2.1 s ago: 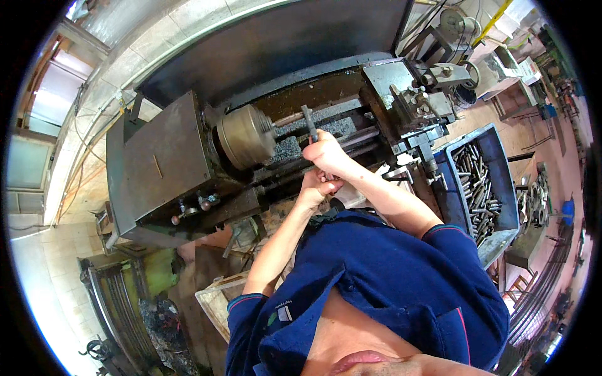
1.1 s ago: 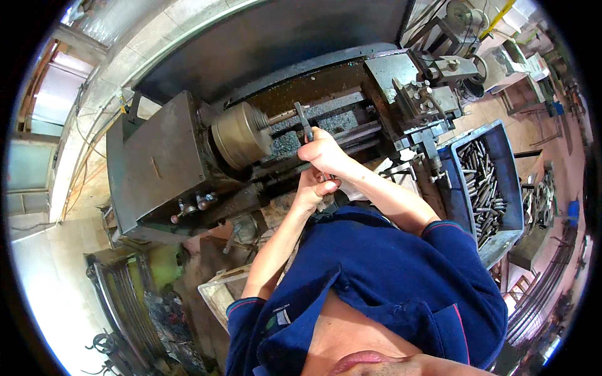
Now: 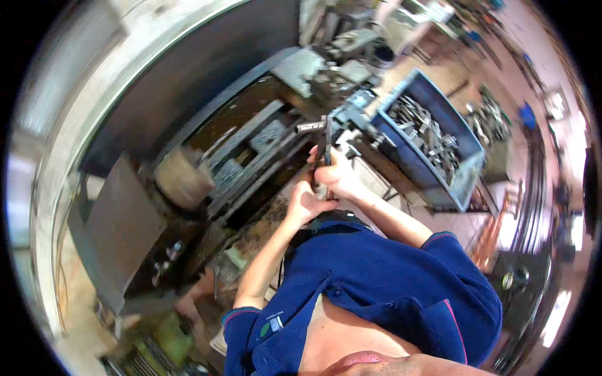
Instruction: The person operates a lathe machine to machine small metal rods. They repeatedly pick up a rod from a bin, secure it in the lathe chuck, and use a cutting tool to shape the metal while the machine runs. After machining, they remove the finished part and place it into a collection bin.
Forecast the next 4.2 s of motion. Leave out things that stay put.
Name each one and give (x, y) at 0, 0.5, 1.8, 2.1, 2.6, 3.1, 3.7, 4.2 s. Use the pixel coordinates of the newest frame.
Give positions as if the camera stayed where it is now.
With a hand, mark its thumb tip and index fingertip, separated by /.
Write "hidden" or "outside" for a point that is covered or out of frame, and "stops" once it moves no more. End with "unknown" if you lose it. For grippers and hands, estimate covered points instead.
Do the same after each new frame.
pliers with orange and black handles: (326, 152) (386, 166) (321, 231) (318, 240) (296, 276) (304, 272) (313, 259) (316, 234)
small metal rod: (311, 127) (398, 139) hidden hidden hidden hidden hidden hidden
small metal rod: hidden hidden hidden hidden (249, 324) (276, 279) (286, 260) (286, 226)
left hand: (336, 201)/(322, 179) (356, 200)/(350, 188) (292, 326)/(289, 328) (293, 320)/(288, 322) (254, 334)/(255, 331) (274, 292)/(273, 287) (249, 295)/(255, 298) (319, 272)/(307, 255)
right hand: (315, 172)/(312, 155) (387, 171)/(378, 165) (325, 223)/(302, 223) (318, 234)/(302, 234) (307, 278)/(290, 276) (318, 286)/(311, 274) (326, 274)/(320, 267) (317, 250)/(309, 242)

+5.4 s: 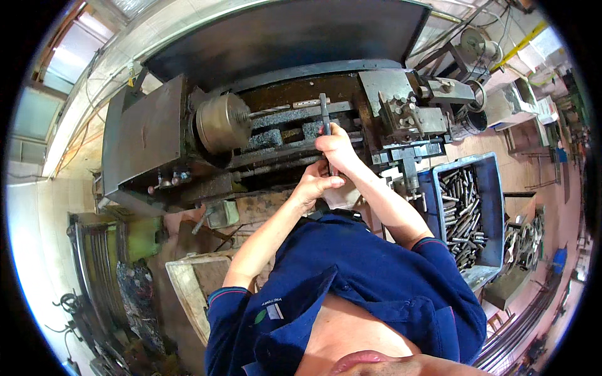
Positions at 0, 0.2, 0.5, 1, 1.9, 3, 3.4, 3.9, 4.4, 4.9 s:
pliers with orange and black handles: (327, 129) (323, 128) (297, 132) (290, 134) (287, 132) (297, 132) (294, 133) (329, 145) (380, 198) (431, 227)
small metal rod: (308, 103) (303, 104) (275, 109) (270, 112) (266, 110) (275, 109) (272, 109) (322, 109) (403, 191) hidden
left hand: (341, 182)/(338, 167) (337, 183)/(335, 165) (316, 188)/(314, 170) (310, 187)/(311, 171) (308, 185)/(309, 171) (314, 185)/(314, 171) (315, 186)/(314, 172) (330, 195)/(327, 173) (352, 228)/(348, 186) (384, 248)/(387, 214)
right hand: (319, 141)/(322, 136) (314, 141)/(317, 136) (290, 147)/(295, 142) (285, 148)/(289, 141) (282, 148)/(286, 141) (291, 144)/(292, 138) (289, 145)/(292, 138) (322, 153)/(320, 144) (374, 199)/(373, 179) (450, 232)/(444, 215)

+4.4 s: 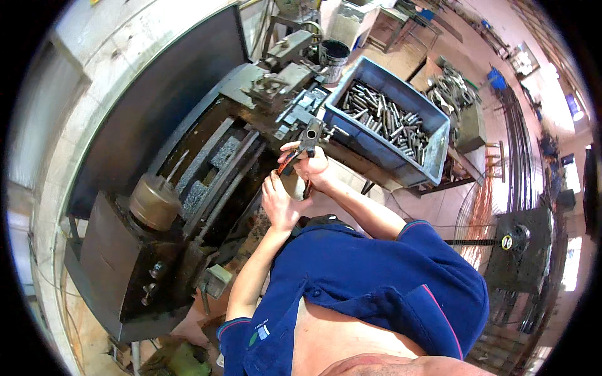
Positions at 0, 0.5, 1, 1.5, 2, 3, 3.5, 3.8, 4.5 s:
pliers with orange and black handles: (303, 156) (362, 142) (341, 175) (300, 231) (300, 245) (293, 270) (294, 260) (294, 241) (244, 162)
small metal rod: hidden hidden hidden hidden hidden (263, 284) (267, 268) (264, 239) (214, 154)
left hand: (307, 197)/(274, 171) (343, 187)/(322, 164) (292, 254)/(275, 254) (296, 337)/(293, 341) (297, 326)/(298, 329) (266, 301)/(261, 297) (267, 282)/(263, 277) (287, 268)/(279, 259) (285, 188)/(268, 175)
right hand: (297, 158)/(285, 148) (379, 131)/(362, 126) (357, 156)/(326, 165) (292, 217)/(280, 229) (291, 236)/(281, 242) (310, 276)/(299, 273) (306, 273)/(303, 265) (297, 255)/(294, 251) (246, 176)/(236, 166)

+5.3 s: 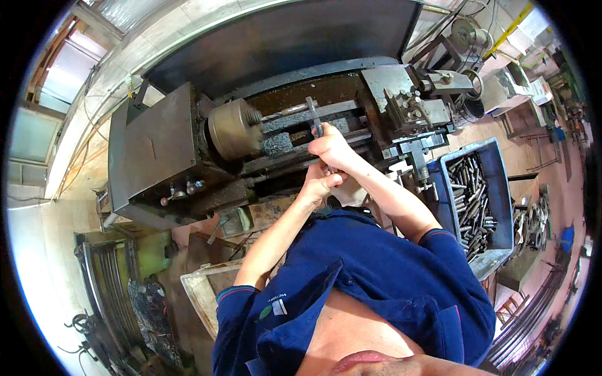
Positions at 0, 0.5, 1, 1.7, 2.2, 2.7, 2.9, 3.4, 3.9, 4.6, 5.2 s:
pliers with orange and black handles: (319, 130) (303, 134) (313, 133) (299, 134) (299, 133) (308, 134) (318, 131) (366, 153) (404, 202) (441, 230) (338, 242)
small metal rod: (295, 109) (282, 113) (289, 112) (276, 114) (276, 114) (283, 112) (296, 108) (358, 116) (421, 184) hidden hidden
left hand: (343, 178)/(341, 165) (330, 184)/(329, 170) (335, 182)/(334, 169) (324, 178)/(326, 171) (327, 181)/(328, 173) (330, 179)/(331, 171) (341, 182)/(340, 170) (363, 210)/(367, 190) (378, 238)/(385, 200) (367, 236)/(365, 221) (244, 310)/(240, 310)
right hand: (312, 145)/(316, 136) (301, 150)/(303, 140) (305, 148)/(308, 141) (295, 151)/(299, 143) (297, 148)/(299, 142) (301, 146)/(304, 140) (313, 144)/(317, 140) (353, 166)/(361, 153) (393, 208)/(395, 193) (454, 229)/(450, 218) (344, 230)/(326, 229)

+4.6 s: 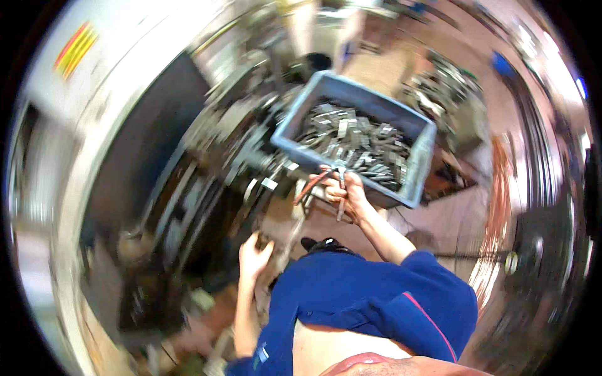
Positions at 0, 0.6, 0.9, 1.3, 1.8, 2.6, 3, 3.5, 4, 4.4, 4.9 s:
pliers with orange and black handles: (326, 184) (256, 266) (251, 281) (256, 275) (256, 269) (237, 310) (243, 290) (235, 260) (202, 204) (195, 193) (180, 204)
small metal rod: hidden hidden hidden hidden hidden (212, 318) (220, 295) (212, 259) (179, 199) (172, 188) (160, 201)
left hand: (272, 244)/(263, 235) (273, 367)/(272, 369) (289, 358)/(286, 360) (294, 364)/(293, 365) (296, 370)/(296, 372) (210, 327)/(212, 323) (214, 305)/(215, 301) (213, 281)/(215, 278) (239, 229)/(225, 216) (221, 217)/(218, 202) (209, 224)/(207, 211)
right hand: (337, 172)/(325, 169) (243, 255)/(243, 263) (236, 271)/(238, 277) (244, 264)/(244, 274) (247, 258)/(242, 268) (248, 318)/(250, 312) (254, 303)/(252, 292) (241, 273)/(237, 267) (202, 217)/(201, 210) (198, 205)/(195, 197) (185, 216)/(185, 209)

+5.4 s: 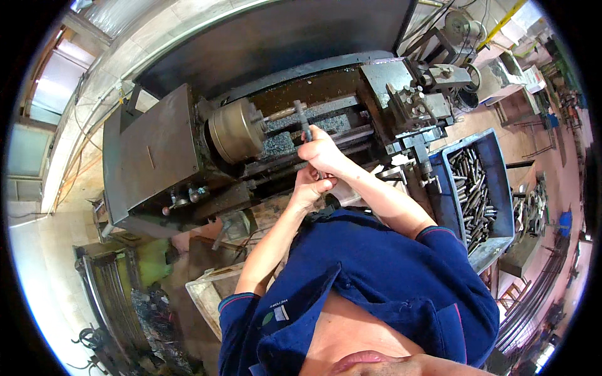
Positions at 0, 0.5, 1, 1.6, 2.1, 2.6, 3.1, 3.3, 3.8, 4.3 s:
pliers with orange and black handles: (308, 133) (307, 135) (311, 134) (305, 135) (309, 131) (310, 130) (358, 144) (384, 167) (434, 201) (446, 194)
small metal rod: (283, 114) (281, 114) (288, 112) (280, 115) (284, 111) (286, 109) (350, 108) (397, 140) hidden hidden
left hand: (336, 183)/(331, 164) (335, 184)/(331, 167) (333, 185)/(331, 168) (332, 183)/(328, 167) (332, 178)/(330, 168) (337, 176)/(334, 167) (362, 196)/(352, 169) (370, 209)/(365, 175) (348, 210)/(347, 195) (293, 251)/(286, 246)
right hand: (305, 148)/(307, 141) (305, 149)/(307, 141) (304, 151)/(306, 143) (302, 149)/(305, 142) (302, 145)/(306, 141) (305, 142)/(309, 140) (351, 159)/(351, 143) (375, 177)/(375, 159) (440, 197)/(434, 188) (463, 191)/(444, 174)

